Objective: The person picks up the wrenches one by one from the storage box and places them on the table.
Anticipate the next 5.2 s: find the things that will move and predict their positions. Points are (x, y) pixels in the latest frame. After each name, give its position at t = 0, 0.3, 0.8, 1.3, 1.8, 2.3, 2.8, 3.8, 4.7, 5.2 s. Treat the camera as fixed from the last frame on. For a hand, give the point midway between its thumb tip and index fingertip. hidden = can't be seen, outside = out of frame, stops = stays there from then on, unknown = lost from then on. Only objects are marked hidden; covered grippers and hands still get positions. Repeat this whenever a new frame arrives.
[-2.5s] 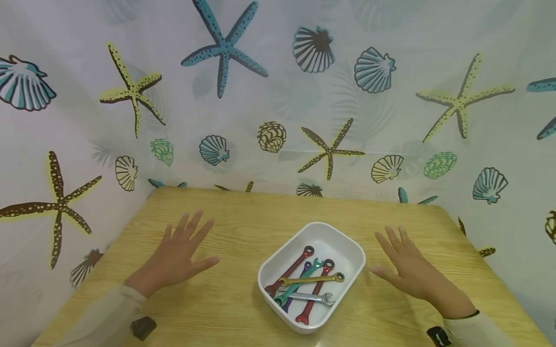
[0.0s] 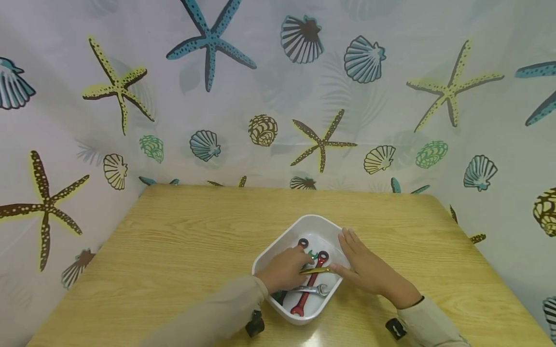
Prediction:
gold wrench: (308, 272) (310, 270) (311, 271) (305, 266) (298, 240) (266, 225) (241, 228) (238, 240) stops
left hand: (310, 267) (308, 268) (309, 271) (306, 265) (300, 239) (272, 221) (248, 222) (243, 239) (243, 244) (244, 244)

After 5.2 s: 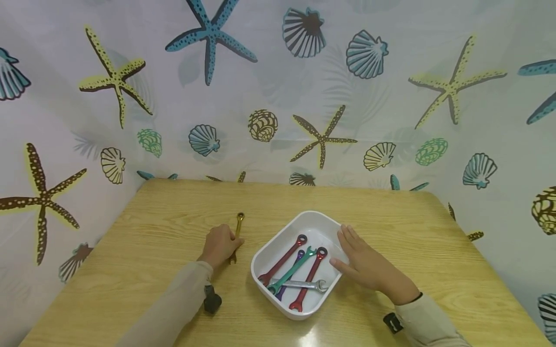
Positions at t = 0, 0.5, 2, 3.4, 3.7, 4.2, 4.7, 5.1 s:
green wrench: (292, 270) (292, 270) (298, 265) (298, 263) (297, 255) (276, 232) (235, 226) (221, 236)
left hand: (243, 240) (246, 230) (297, 264) (302, 258) (303, 248) (282, 224) (244, 217) (229, 228)

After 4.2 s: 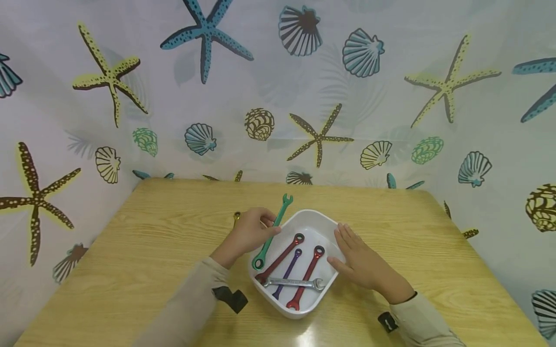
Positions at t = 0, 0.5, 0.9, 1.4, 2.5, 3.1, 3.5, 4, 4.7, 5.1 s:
green wrench: (273, 231) (232, 225) (218, 236) stops
left hand: (279, 223) (241, 216) (226, 227) (225, 229) (226, 230) (225, 229) (225, 230) (225, 230) (258, 215) (294, 244)

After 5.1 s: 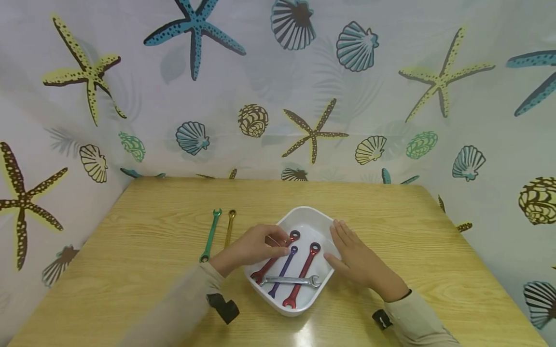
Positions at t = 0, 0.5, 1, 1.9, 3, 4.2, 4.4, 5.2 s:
silver wrench: (291, 280) (291, 280) (294, 280) (294, 280) (291, 265) (246, 218) (229, 220) (192, 236)
left hand: (290, 243) (297, 275) (293, 277) (296, 277) (299, 258) (252, 206) (235, 207) (203, 224)

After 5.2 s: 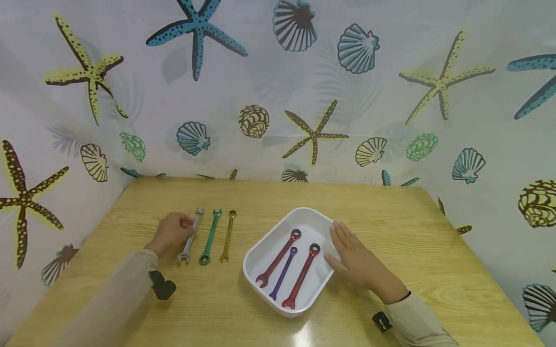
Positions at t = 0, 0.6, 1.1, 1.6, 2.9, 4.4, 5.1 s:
red wrench: (279, 257) (279, 257) (279, 257) (279, 257) (279, 257) (279, 257) (288, 246)
left hand: (203, 224) (203, 226) (202, 226) (202, 227) (202, 228) (284, 242) (286, 250)

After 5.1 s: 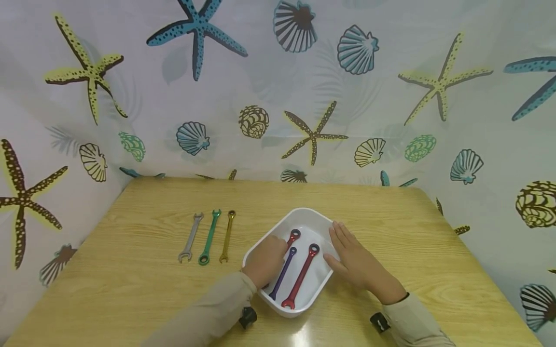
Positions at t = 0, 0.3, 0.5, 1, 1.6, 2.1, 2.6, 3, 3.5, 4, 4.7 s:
red wrench: (288, 246) (288, 246) (286, 254) (286, 258) (288, 264) (288, 264) (290, 264) (295, 257) (272, 240) (212, 226) (176, 234)
left hand: (286, 250) (284, 255) (285, 259) (287, 262) (290, 261) (291, 261) (293, 261) (298, 253) (276, 232) (220, 216) (187, 225)

